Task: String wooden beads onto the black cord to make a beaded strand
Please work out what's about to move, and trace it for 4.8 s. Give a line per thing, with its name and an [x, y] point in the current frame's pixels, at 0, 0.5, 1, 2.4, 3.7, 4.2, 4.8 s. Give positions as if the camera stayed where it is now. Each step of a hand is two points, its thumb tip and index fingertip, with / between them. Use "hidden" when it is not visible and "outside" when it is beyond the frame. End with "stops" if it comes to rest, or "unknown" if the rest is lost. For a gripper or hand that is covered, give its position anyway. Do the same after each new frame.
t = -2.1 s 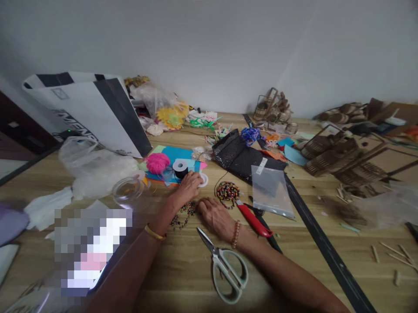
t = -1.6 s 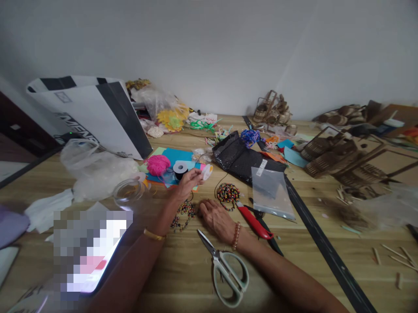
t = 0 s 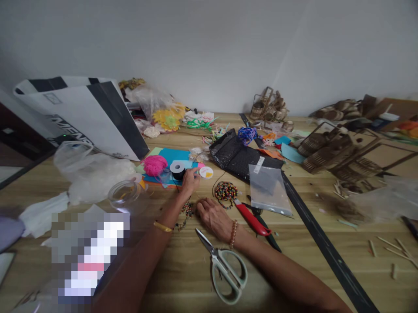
black cord strung with wooden beads: [190, 212] [190, 212] [195, 217] [193, 216] [200, 213] [200, 213] [196, 214]
left hand: [201, 178]/[201, 169] [196, 187]/[197, 184] [182, 208]/[184, 205] [194, 231]/[198, 233] [187, 220]/[198, 213] [184, 219]/[195, 214] [181, 215]/[183, 217]
right hand: [200, 213]/[198, 212] [201, 212]/[200, 212] [201, 203]/[202, 208] [198, 202]/[202, 207] [216, 191]/[216, 194] [218, 189]/[218, 192] [201, 207]/[201, 211]

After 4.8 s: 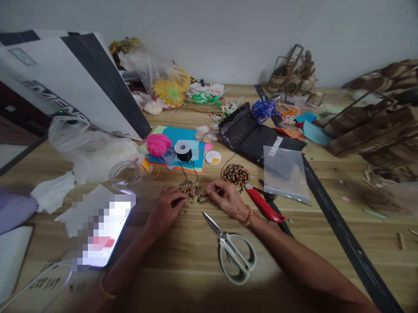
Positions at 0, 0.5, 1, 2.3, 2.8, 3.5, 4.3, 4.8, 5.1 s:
left hand: [187, 198]/[189, 200] [191, 203]/[194, 205] [191, 203]/[194, 206] [191, 198]/[189, 203] [194, 200]/[192, 204] [194, 201]/[194, 202] [197, 205]/[197, 205] [195, 204]/[195, 210] [196, 206]/[198, 209]
right hand: [208, 191]/[209, 195] [207, 197]/[208, 201] [216, 183]/[218, 187] [203, 206]/[200, 208] [202, 207]/[202, 211] [202, 209]/[204, 213] [200, 209]/[202, 213] [200, 208]/[200, 210] [198, 213]/[197, 206]

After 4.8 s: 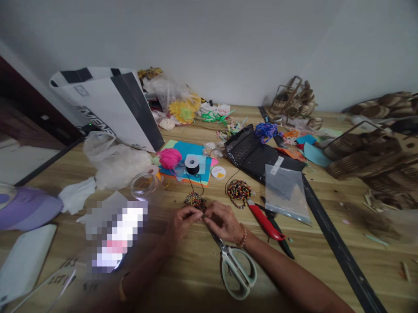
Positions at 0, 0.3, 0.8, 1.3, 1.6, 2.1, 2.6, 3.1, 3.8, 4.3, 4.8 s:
left hand: [202, 215]/[201, 221] [203, 218]/[204, 220] [197, 214]/[198, 216] [189, 222]/[192, 224] [190, 223]/[191, 229] [197, 216]/[197, 216] stops
right hand: [206, 220]/[207, 222] [204, 224]/[204, 218] [209, 212]/[208, 216] [212, 205]/[213, 209] [213, 203]/[214, 205] [206, 215]/[206, 219] [205, 219]/[207, 225] stops

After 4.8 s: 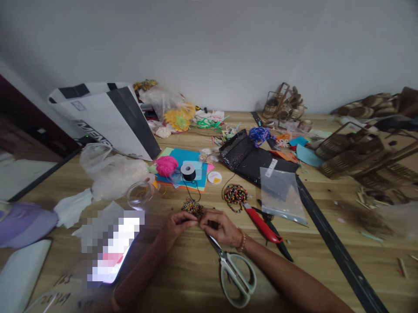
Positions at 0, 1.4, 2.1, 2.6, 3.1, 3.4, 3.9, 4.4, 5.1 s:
left hand: [196, 224]/[195, 223] [196, 223]/[195, 227] [197, 224]/[197, 227] [192, 223]/[194, 224] [191, 226]/[193, 233] [193, 223]/[194, 225] stops

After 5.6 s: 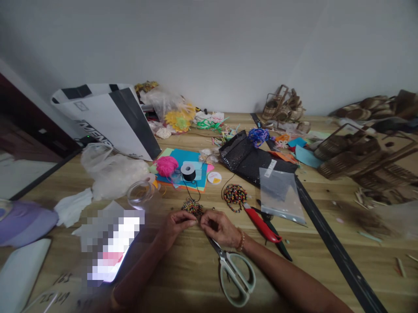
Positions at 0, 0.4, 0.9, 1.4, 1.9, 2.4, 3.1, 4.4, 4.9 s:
left hand: [195, 223]/[195, 222] [197, 225]/[196, 224] [198, 226]/[195, 227] [198, 225]/[197, 228] [198, 226]/[198, 228] [197, 225]/[196, 228] [177, 231]/[180, 231] [185, 222]/[190, 225] [187, 220]/[190, 223]

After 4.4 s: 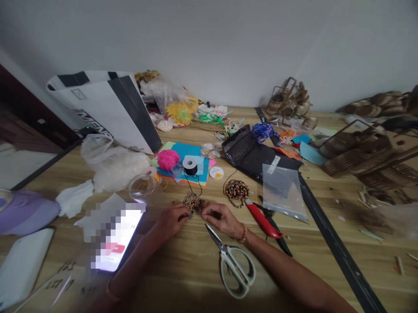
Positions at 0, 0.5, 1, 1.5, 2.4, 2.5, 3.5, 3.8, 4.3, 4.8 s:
left hand: [186, 216]/[191, 219] [189, 214]/[191, 217] [199, 215]/[196, 216] [199, 216]/[197, 219] [201, 219]/[199, 222] [201, 219]/[199, 223] [201, 220]/[200, 224] [202, 219]/[202, 223] [197, 214]/[197, 218] [190, 219]/[192, 222]
right hand: [202, 217]/[204, 220] [203, 216]/[205, 220] [207, 218]/[207, 222] [206, 220]/[206, 224] [204, 221]/[205, 224] [204, 220]/[205, 224] [202, 225]/[204, 219] [201, 226]/[202, 220] [204, 217]/[204, 220] [204, 217]/[204, 219]

